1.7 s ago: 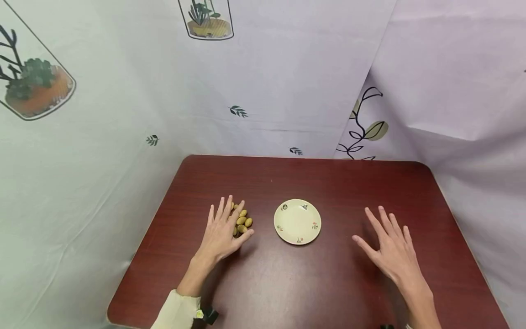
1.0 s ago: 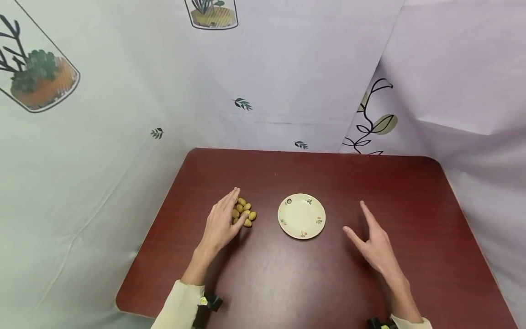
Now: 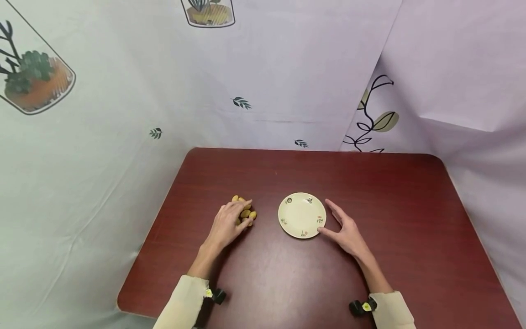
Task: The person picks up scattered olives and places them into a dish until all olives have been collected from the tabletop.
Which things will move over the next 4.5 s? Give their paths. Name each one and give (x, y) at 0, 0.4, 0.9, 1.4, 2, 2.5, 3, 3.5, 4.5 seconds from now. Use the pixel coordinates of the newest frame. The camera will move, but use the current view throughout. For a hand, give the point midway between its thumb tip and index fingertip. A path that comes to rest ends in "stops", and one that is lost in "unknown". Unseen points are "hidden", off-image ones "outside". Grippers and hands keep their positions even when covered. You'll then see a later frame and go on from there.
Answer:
yellow-green olive: (253, 215) (253, 215) (254, 215) (254, 216) (256, 210) (268, 198) (288, 195) (307, 198) (311, 203)
left hand: (248, 212) (251, 216) (251, 215) (251, 216) (252, 211) (265, 200) (287, 196) (305, 200) (311, 203)

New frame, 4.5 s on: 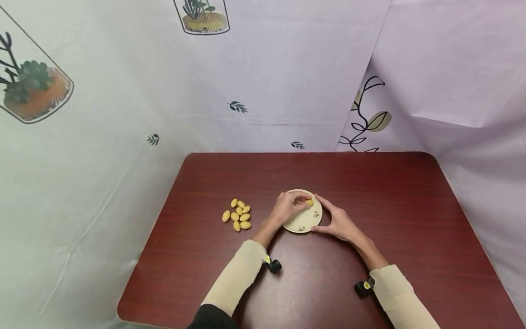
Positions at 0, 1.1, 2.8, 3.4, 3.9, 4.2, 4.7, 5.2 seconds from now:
left hand: (309, 203) (276, 187) (229, 201) (231, 202) (231, 203) (231, 202) (230, 199) (236, 194)

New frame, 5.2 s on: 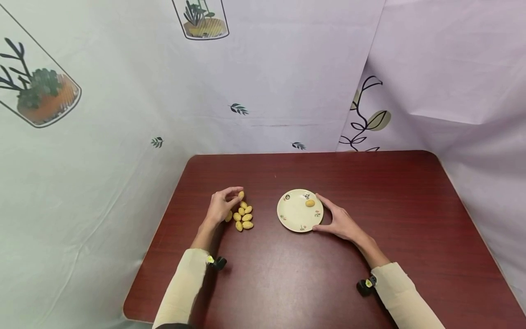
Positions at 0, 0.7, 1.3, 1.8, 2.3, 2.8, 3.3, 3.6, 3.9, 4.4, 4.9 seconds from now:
yellow-green olive: (241, 196) (264, 186) (285, 187) (298, 193) (304, 196) stops
left hand: (238, 194) (261, 184) (284, 186) (297, 194) (304, 196) (305, 198) (305, 198) (305, 199) (304, 198) (301, 193) (288, 189)

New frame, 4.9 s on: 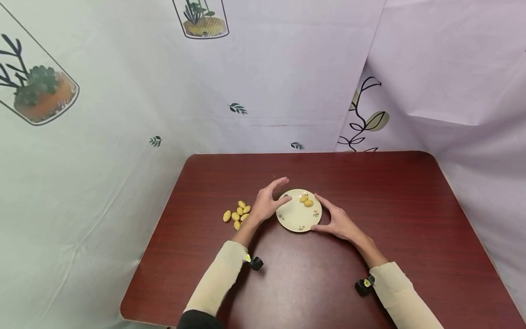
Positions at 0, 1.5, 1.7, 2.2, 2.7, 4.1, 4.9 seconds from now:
yellow-green olive: (227, 216) (227, 216) (227, 216) (227, 214) (223, 203) (258, 182) (284, 188)
left hand: (287, 189) (223, 211) (224, 215) (223, 215) (219, 203) (255, 182) (281, 189)

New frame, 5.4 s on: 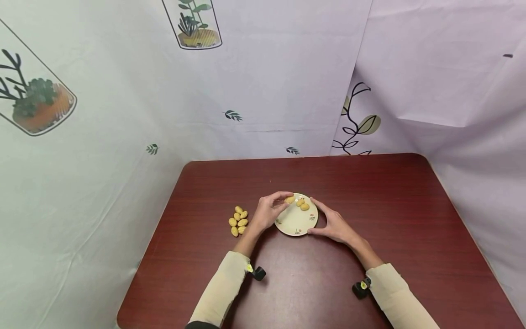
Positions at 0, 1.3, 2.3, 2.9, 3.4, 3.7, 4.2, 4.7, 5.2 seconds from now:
yellow-green olive: (289, 200) (303, 212) stops
left hand: (288, 201) (299, 214) (299, 215) (299, 210) (295, 205) (287, 200) (265, 195) (237, 197) (234, 205)

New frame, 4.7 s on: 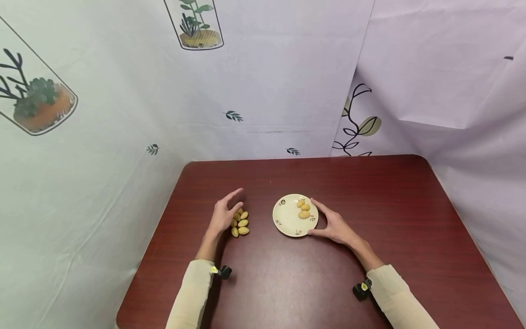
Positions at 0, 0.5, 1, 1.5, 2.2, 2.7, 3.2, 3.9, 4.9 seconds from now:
yellow-green olive: (240, 211) (240, 211) (240, 211) (240, 210) (239, 208) (242, 200) (253, 195) (274, 194) (291, 205)
left hand: (238, 198) (235, 205) (236, 209) (236, 210) (235, 208) (238, 201) (249, 195) (270, 195) (290, 205)

